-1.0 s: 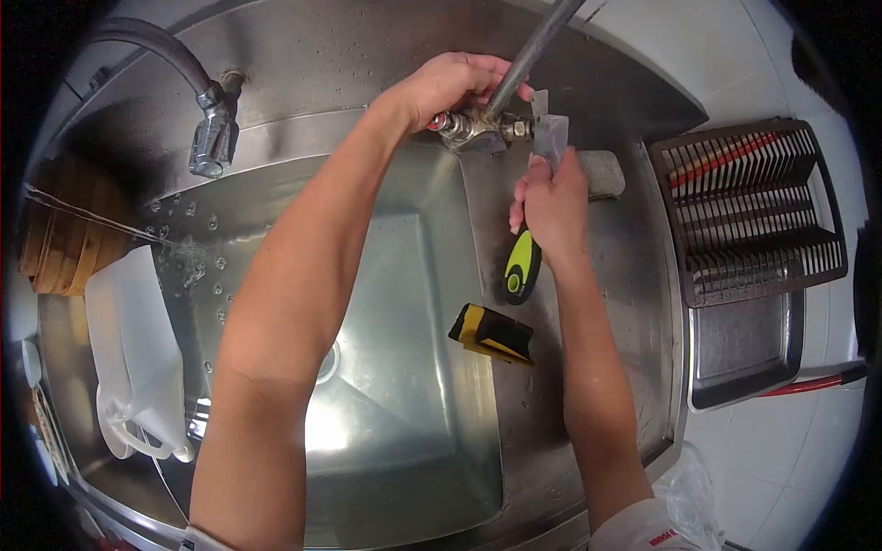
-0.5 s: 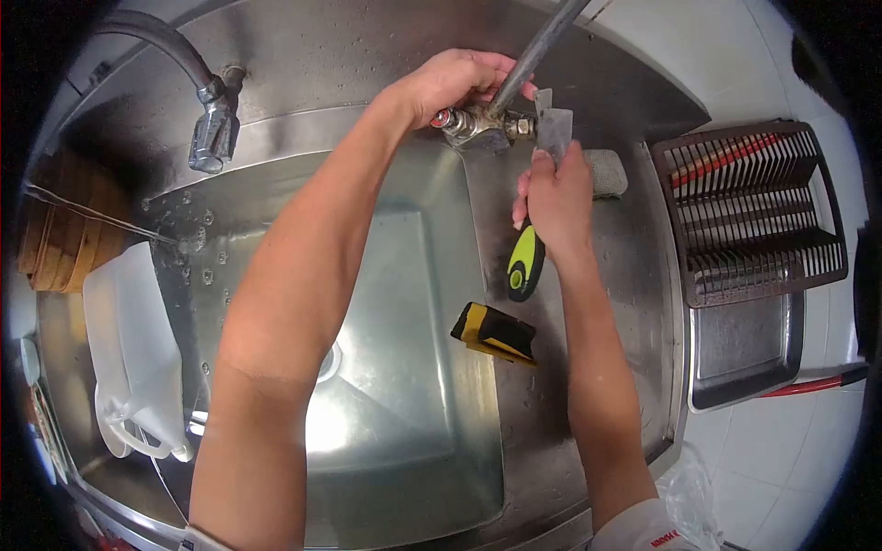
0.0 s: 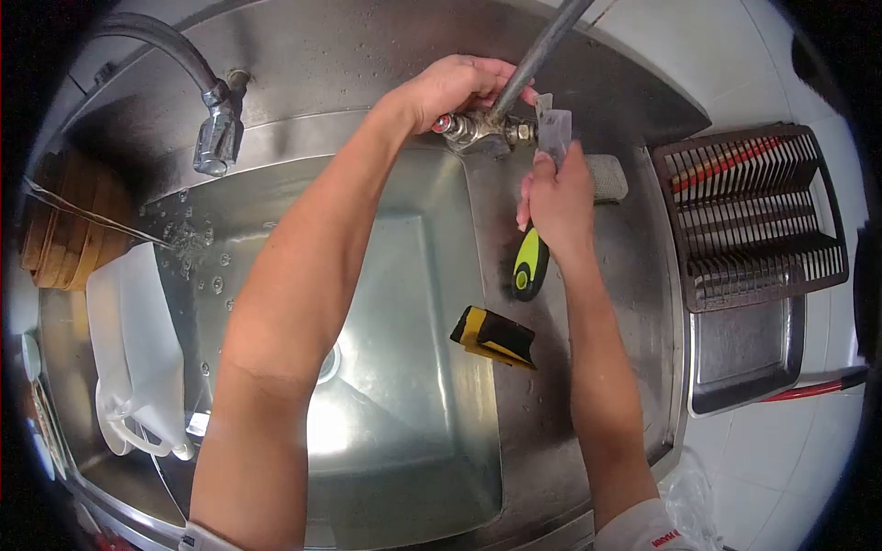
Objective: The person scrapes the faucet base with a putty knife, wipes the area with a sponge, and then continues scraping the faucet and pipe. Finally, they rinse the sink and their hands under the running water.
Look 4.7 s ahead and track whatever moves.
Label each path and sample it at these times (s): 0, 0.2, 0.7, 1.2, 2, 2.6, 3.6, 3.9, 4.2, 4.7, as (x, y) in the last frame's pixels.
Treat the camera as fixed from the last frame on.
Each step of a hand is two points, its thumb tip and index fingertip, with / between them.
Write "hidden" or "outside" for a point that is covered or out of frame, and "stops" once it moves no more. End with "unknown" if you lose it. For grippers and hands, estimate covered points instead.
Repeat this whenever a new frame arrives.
right hand: (537, 153)/(541, 163) (537, 151)/(541, 160) (536, 150)/(541, 160) (535, 138)/(537, 144) (537, 150)/(540, 157) (534, 153)/(536, 159) (538, 158)/(539, 165) (538, 161)/(538, 167) (539, 158)/(539, 162) (530, 153)/(531, 160)

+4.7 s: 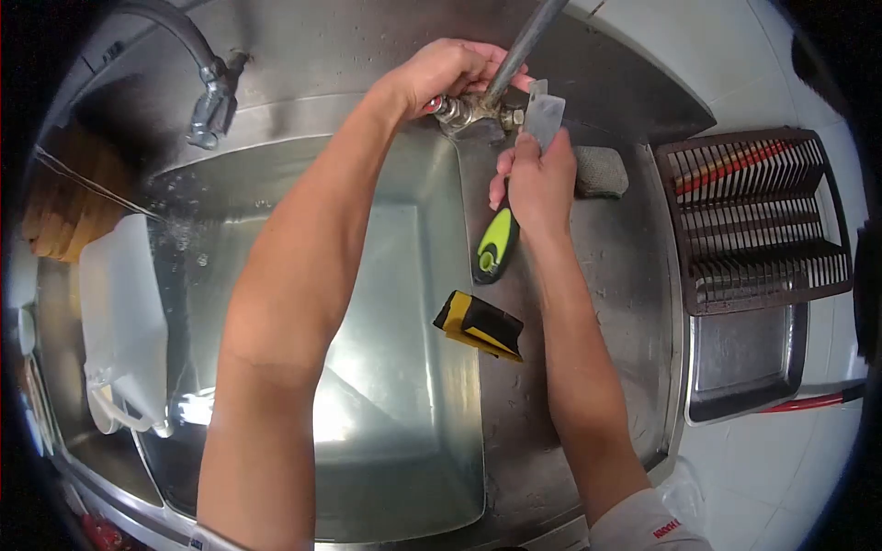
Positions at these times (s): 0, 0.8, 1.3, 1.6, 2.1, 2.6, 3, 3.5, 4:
putty knife with green and black handle: (510, 207) (519, 208) (542, 211) (529, 219) (525, 204) (526, 202) (526, 200) (531, 163) (529, 211)
right hand: (525, 136)/(525, 144) (530, 136)/(531, 137) (550, 147)/(550, 152) (535, 148)/(536, 153) (529, 133)/(534, 140) (530, 131)/(532, 135) (529, 130)/(531, 134) (539, 112)/(540, 115) (531, 136)/(533, 140)

